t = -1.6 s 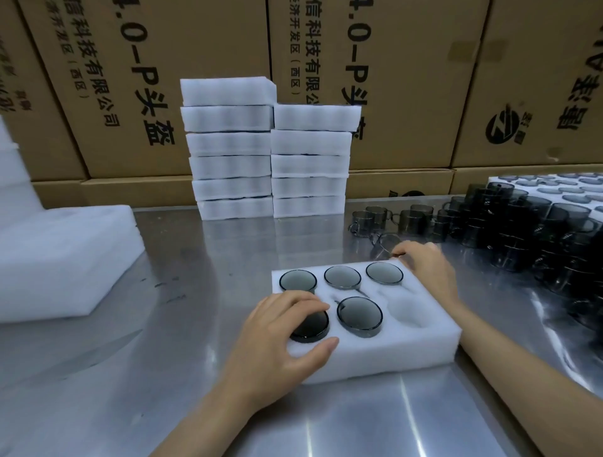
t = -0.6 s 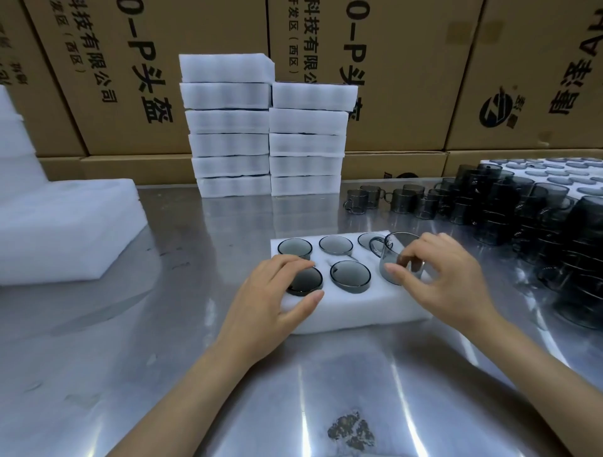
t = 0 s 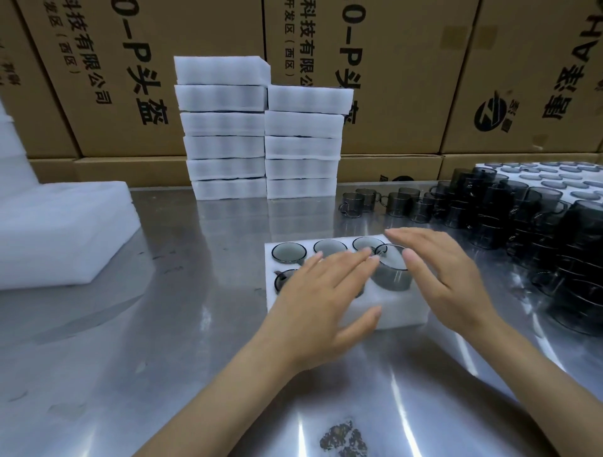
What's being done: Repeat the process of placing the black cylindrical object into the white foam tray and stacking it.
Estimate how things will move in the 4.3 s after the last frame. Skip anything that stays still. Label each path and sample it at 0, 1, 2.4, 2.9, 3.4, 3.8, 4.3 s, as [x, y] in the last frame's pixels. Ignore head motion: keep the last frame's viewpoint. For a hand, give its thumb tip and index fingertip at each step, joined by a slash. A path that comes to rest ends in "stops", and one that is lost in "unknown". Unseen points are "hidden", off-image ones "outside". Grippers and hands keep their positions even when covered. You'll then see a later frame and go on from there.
white foam tray: [349, 285] [349, 285] [337, 46] hidden hidden hidden [308, 70]
smoky black glass cup: [392, 267] [392, 267] [368, 23] hidden hidden hidden hidden
left hand: [380, 305]/[376, 256] [368, 292]/[351, 241] [280, 231]/[283, 224] unknown
right hand: [406, 248]/[386, 234] [415, 271]/[409, 246] [373, 26]/[383, 46] unknown

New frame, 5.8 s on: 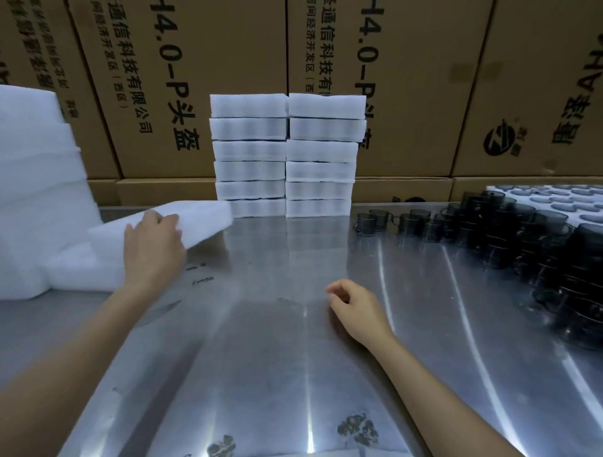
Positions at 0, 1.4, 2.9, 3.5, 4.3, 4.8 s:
white foam tray: [165, 229] [331, 302] [351, 303] stops
smoky black glass cup: hidden hidden [318, 289] [298, 281] [303, 262] [304, 266]
left hand: [171, 231]/[167, 220] [274, 284]/[276, 268] [326, 309]/[309, 267] [295, 301]/[287, 265] [322, 326]/[307, 319] [288, 281]/[288, 261]
right hand: [333, 294]/[326, 290] [535, 300]/[553, 288] [325, 309]/[297, 272] [281, 274]/[290, 265] [282, 269]/[291, 243] [296, 248]/[306, 233]

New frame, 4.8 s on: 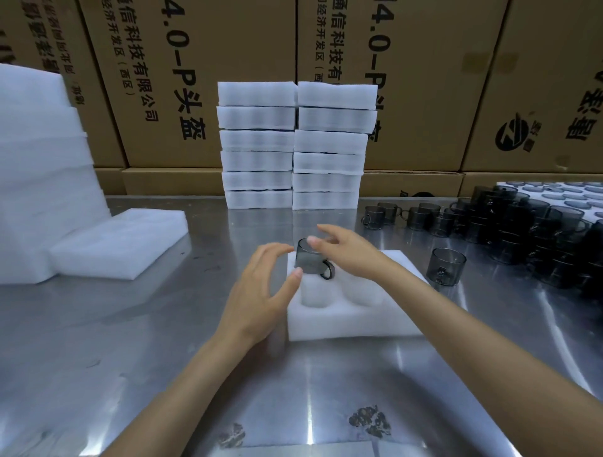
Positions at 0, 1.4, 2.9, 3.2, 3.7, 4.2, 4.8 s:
smoky black glass cup: [446, 268] [446, 268] [354, 253] [355, 256] [352, 263] stops
left hand: [299, 269]/[298, 250] [280, 263]/[279, 247] [307, 255]/[306, 231] [351, 274]/[352, 239] [350, 289]/[353, 255] [287, 248]/[288, 245] [300, 267]/[298, 245]
right hand: [306, 237]/[315, 223] [432, 226]/[448, 216] [352, 249]/[365, 215] [369, 259]/[353, 230] [364, 274]/[349, 250] [434, 253]/[425, 253] [369, 217]/[383, 203]

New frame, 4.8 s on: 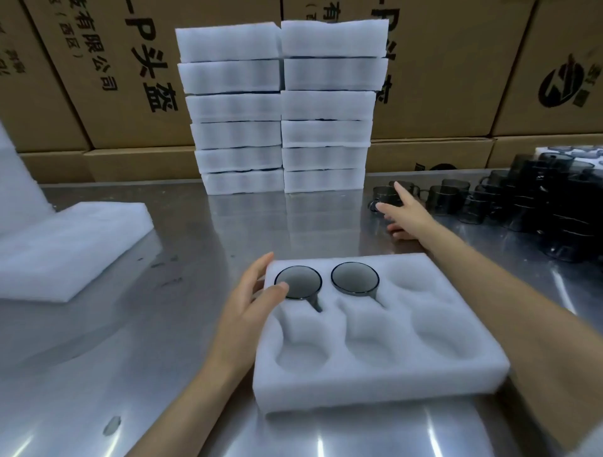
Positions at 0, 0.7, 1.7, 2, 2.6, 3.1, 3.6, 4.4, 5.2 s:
smoky black glass cup: [383, 200] [403, 228] [423, 257] [421, 271] [421, 287] [412, 277] stops
smoky black glass cup: [474, 209] [474, 209] [474, 209] [474, 209] [474, 209] [474, 209] [474, 209] [473, 209] [498, 259]
left hand: [281, 284]/[278, 253] [281, 284]/[276, 253] [287, 301]/[279, 256] [292, 299]/[280, 261] [396, 310]/[392, 238] [424, 315]/[411, 266] [273, 245]/[279, 241] [283, 260]/[295, 251] [272, 262]/[277, 253]
right hand: [377, 203]/[395, 183] [414, 211]/[410, 239] [424, 260]/[443, 256] [413, 277]/[435, 265] [457, 266]/[420, 229] [425, 283]/[399, 255] [464, 252]/[471, 234] [460, 220]/[471, 207] [478, 257]/[505, 235]

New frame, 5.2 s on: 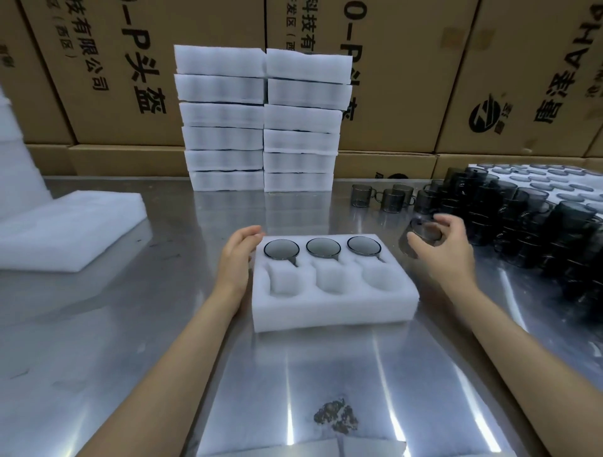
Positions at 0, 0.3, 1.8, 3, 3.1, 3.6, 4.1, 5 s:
smoky black glass cup: [423, 236] [329, 239] [282, 280] stops
smoky black glass cup: [393, 200] [393, 200] [393, 200] [393, 200] [393, 200] [393, 200] [392, 206] [343, 258]
left hand: [261, 235]/[265, 229] [258, 240]/[262, 232] [262, 300]/[279, 267] [253, 238]/[263, 244] [255, 234]/[263, 240] [272, 244]/[278, 240] [271, 245]/[277, 240] [263, 235]/[267, 233]
right hand: [410, 234]/[429, 219] [335, 243]/[330, 203] [290, 299]/[276, 251] [398, 232]/[404, 221] [395, 227]/[401, 217] [390, 210]/[401, 191] [393, 213]/[398, 211] [340, 268]/[346, 231]

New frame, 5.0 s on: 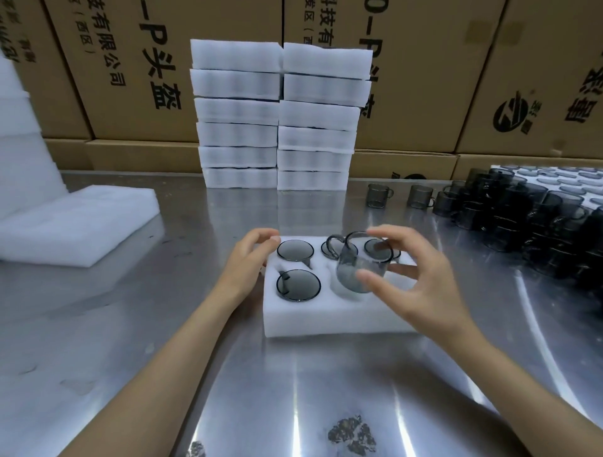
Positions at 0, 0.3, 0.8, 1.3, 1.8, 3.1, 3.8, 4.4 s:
smoky black glass cup: [362, 263] [354, 272] [352, 275] [349, 288] stops
smoky black glass cup: [377, 196] [377, 196] [377, 196] [377, 196] [377, 196] [377, 196] [384, 206] [451, 235]
left hand: [276, 235]/[280, 233] [278, 237]/[281, 232] [313, 237]/[318, 215] [339, 326]/[346, 282] [304, 272]/[316, 238] [287, 240]/[293, 235] [283, 239]/[291, 237] [270, 245]/[278, 239]
right hand: [358, 273]/[366, 233] [338, 288]/[351, 247] [353, 278]/[353, 239] [350, 307]/[339, 266] [422, 234]/[401, 224] [373, 209]/[387, 182] [381, 214]/[388, 217] [448, 223]/[465, 217]

